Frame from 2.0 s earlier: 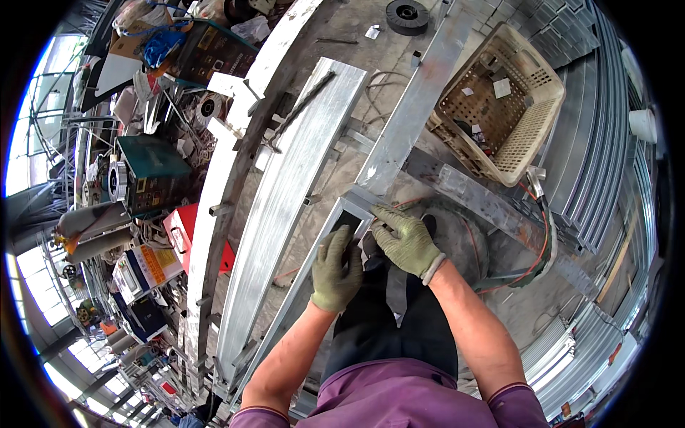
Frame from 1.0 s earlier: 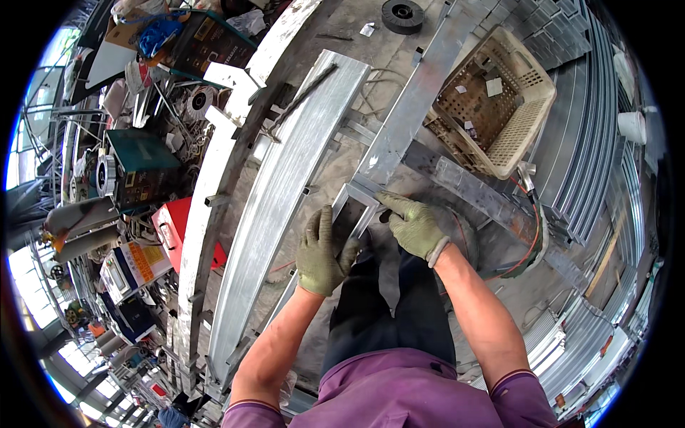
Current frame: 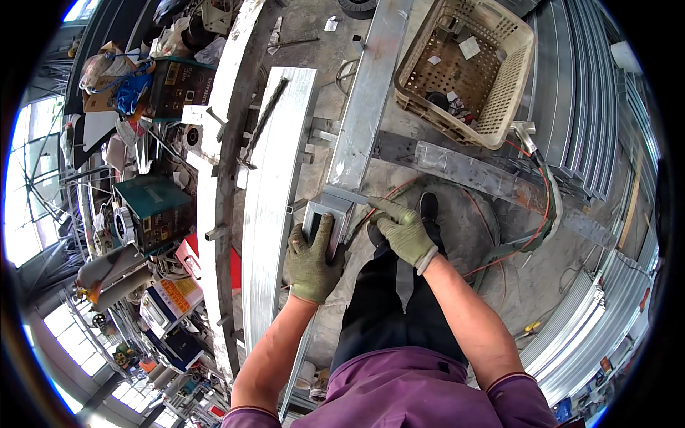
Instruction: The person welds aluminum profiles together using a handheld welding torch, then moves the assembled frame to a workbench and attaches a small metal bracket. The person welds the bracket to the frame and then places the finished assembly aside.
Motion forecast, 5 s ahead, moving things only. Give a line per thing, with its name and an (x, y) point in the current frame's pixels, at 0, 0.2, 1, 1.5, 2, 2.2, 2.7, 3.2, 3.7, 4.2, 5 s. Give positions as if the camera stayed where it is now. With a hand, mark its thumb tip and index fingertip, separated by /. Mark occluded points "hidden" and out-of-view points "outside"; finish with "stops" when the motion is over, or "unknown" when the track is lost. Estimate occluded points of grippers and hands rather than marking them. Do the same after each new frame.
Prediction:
silver handheld welding torch: (524, 136) (524, 136) (524, 136) (524, 136) (524, 136) (524, 136) (524, 136) (526, 138) (544, 125) (592, 204) (396, 264)
left hand: (342, 251)/(329, 217) (340, 250)/(327, 216) (347, 245)/(332, 220) (352, 242)/(339, 212) (355, 237)/(347, 205) (351, 241)/(344, 208) (343, 244)/(333, 215) (340, 248)/(333, 219) (338, 244)/(330, 216) (342, 235)/(337, 204) (352, 231)/(343, 200)
right hand: (380, 219)/(370, 201) (377, 214)/(366, 195) (365, 221)/(356, 200) (364, 220)/(360, 197) (377, 213)/(366, 194) (374, 215)/(363, 198) (526, 171)/(529, 164) (529, 156)/(536, 153) (541, 158)/(547, 156) (564, 228)/(575, 214) (386, 300)/(395, 276)

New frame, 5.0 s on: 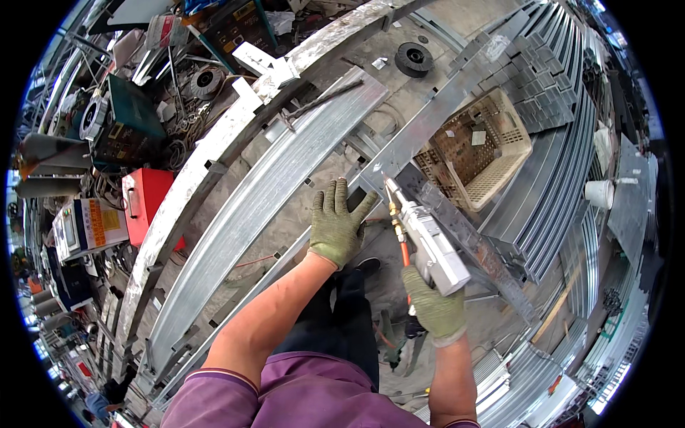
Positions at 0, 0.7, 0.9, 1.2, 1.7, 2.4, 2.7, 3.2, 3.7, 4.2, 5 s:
silver handheld welding torch: (430, 242) (407, 233) (404, 232) (403, 232) (404, 232) (404, 235) (404, 235) (404, 240) (405, 241) (429, 241) (480, 230)
right hand: (407, 274)/(417, 256) (387, 259)/(392, 247) (383, 260)/(389, 252) (383, 260)/(389, 249) (383, 259)/(390, 251) (384, 262)/(391, 251) (382, 264)/(390, 254) (382, 267)/(389, 260) (384, 270)/(393, 258) (403, 273)/(412, 257) (479, 262)/(478, 245)

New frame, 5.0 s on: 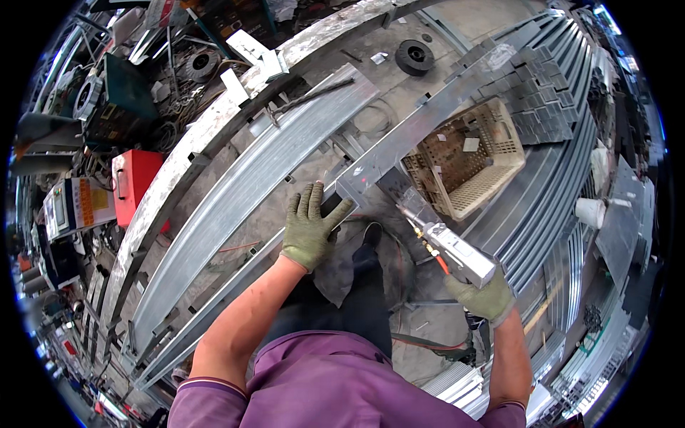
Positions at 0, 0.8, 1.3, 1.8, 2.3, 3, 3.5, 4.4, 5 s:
silver handheld welding torch: (454, 248) (459, 208) (423, 212) (422, 210) (420, 209) (424, 210) (428, 211) (458, 189) (471, 182)
left hand: (334, 229)/(351, 200) (327, 235)/(309, 229) (335, 232)/(316, 230) (336, 232)/(316, 229) (335, 224)/(311, 223) (334, 227)/(310, 226) (335, 227)/(308, 219) (326, 234)/(307, 229) (307, 243)/(295, 228)
right hand: (449, 280)/(450, 262) (474, 230)/(469, 218) (439, 231)/(435, 221) (440, 229)/(435, 218) (439, 223)/(435, 214) (443, 226)/(437, 215) (444, 226)/(439, 214) (457, 214)/(456, 203) (458, 194)/(462, 195)

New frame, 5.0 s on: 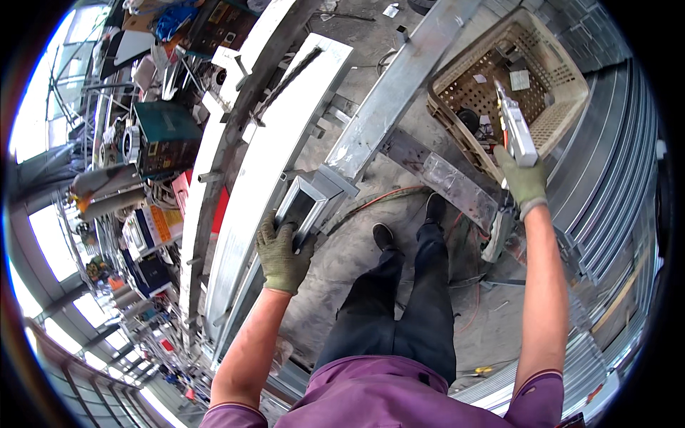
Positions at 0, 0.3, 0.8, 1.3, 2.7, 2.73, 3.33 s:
hammer with dark metal handle: (286, 82) (286, 82) (286, 82) (286, 82) (410, 199) (386, 215) (404, 211)
left hand: (313, 239)/(295, 227) (309, 241)/(294, 230) (322, 243)/(305, 232) (325, 244)/(310, 238) (313, 232)/(294, 232) stops
right hand: (498, 151)/(509, 151) (492, 150)/(503, 154) (503, 172)/(513, 161) (339, 98)/(336, 78) (416, 234)/(414, 237) (412, 237)/(411, 241) (409, 245)/(411, 250)

